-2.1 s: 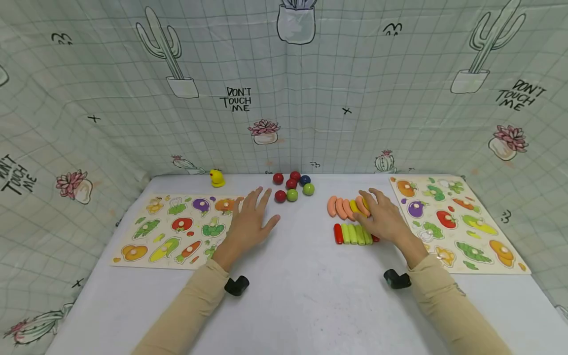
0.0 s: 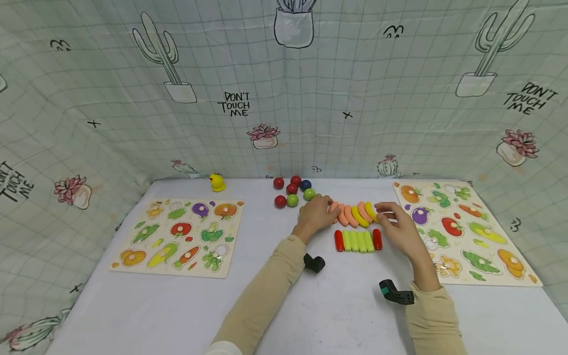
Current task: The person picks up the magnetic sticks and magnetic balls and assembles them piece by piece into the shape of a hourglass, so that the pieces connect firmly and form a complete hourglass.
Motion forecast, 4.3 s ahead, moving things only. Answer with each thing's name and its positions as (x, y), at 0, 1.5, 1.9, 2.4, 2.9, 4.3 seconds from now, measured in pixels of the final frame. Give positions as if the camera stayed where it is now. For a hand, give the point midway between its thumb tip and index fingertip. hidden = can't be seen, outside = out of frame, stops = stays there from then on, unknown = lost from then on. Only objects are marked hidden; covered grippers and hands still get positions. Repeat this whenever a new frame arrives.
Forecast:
pink curved magnetic stick: (335, 209) (319, 220) (310, 225) (301, 231) (292, 235) (286, 241)
left hand: (338, 206) (322, 211) (314, 215) (306, 220) (297, 224) (291, 230)
right hand: (377, 210) (371, 214) (369, 215) (363, 217) (354, 217) (303, 209)

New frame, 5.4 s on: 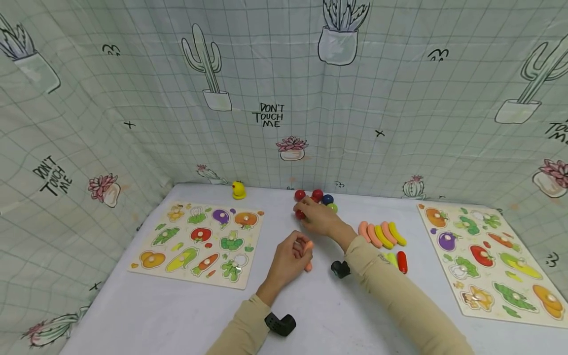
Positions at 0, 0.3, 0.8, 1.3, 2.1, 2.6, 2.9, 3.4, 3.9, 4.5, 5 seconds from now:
red magnetic ball: (300, 214) (300, 213) (300, 212) (304, 209) (319, 217) (323, 229) (323, 232) (319, 238) (318, 244) (315, 248) (314, 247)
right hand: (300, 215) (301, 216) (298, 215) (302, 209) (318, 216) (325, 226) (326, 227) (322, 234) (322, 241) (330, 235) (355, 225)

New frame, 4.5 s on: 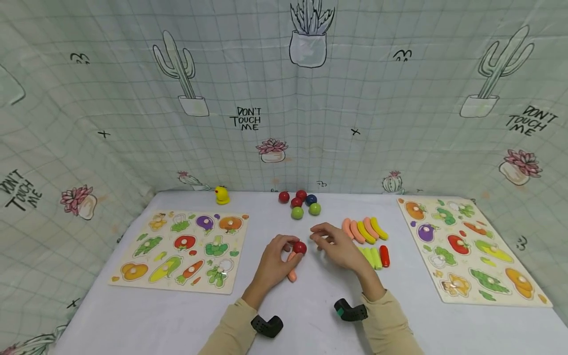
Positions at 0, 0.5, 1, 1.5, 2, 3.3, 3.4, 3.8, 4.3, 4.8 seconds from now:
pink curved magnetic stick: (346, 228) hidden hidden hidden hidden (332, 226) stops
right hand: (314, 234) (337, 222) (344, 223) (343, 226) (335, 231) (331, 239) (331, 239) (332, 238) (334, 232) (335, 227)

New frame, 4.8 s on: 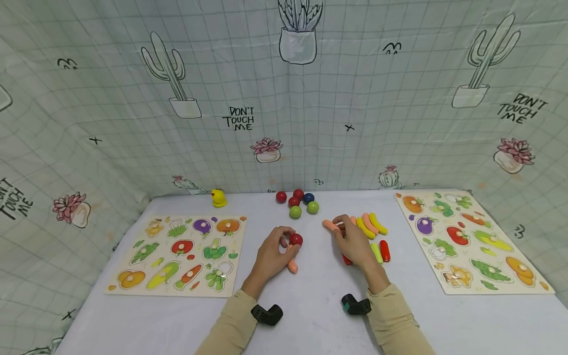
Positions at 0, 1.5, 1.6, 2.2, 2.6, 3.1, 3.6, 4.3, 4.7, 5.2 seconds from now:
pink curved magnetic stick: (291, 262) (290, 262) (289, 262) (289, 261) (290, 261) (293, 263) (295, 264) (298, 266) (305, 268) (306, 269)
pink curved magnetic stick: (331, 226) (324, 227) (323, 228) (314, 233) (309, 235) (307, 236) (305, 237) (307, 238) (303, 238) (302, 239)
right hand: (333, 225) (331, 225) (330, 225) (322, 229) (317, 231) (314, 235) (317, 234) (325, 230) stops

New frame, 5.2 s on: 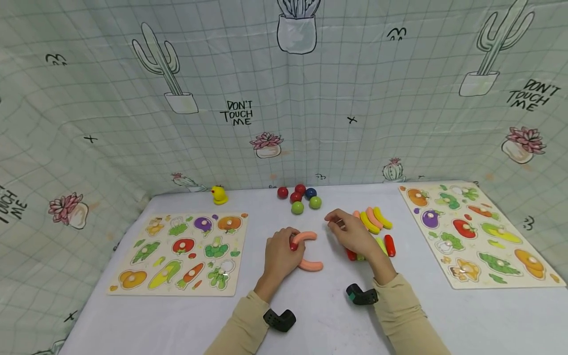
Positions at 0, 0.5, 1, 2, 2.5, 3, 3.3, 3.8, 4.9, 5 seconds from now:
green magnetic ball: (315, 202) (315, 202) (315, 202) (315, 203) (313, 205) (316, 206) (319, 212) (322, 221) (324, 231) (324, 231)
right hand: (328, 221) (332, 213) (331, 205) (316, 202) (314, 207) (316, 206) (319, 211) (322, 220) (323, 231) (323, 231)

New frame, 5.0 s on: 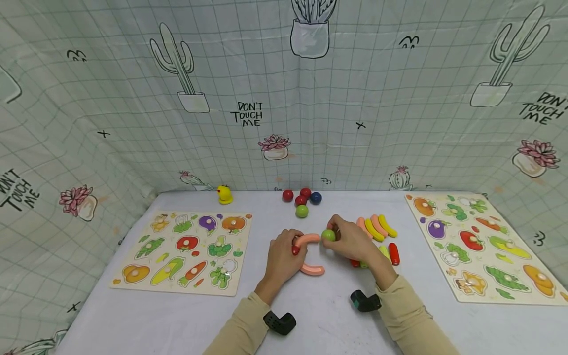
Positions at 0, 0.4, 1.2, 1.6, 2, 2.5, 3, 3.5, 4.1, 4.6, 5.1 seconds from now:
pink curved magnetic stick: (311, 271) (311, 270) (316, 277) stops
red magnetic ball: (296, 249) (295, 249) (297, 270) (299, 274) stops
pink curved magnetic stick: (308, 238) (306, 237) (306, 242) (303, 245) (299, 247) stops
green magnetic ball: (328, 236) (325, 239) (319, 241) (316, 241) stops
right hand: (327, 235) (325, 238) (318, 241) (316, 241) (314, 241) (334, 228) (359, 223) (358, 225) (352, 228) (349, 230) (346, 234)

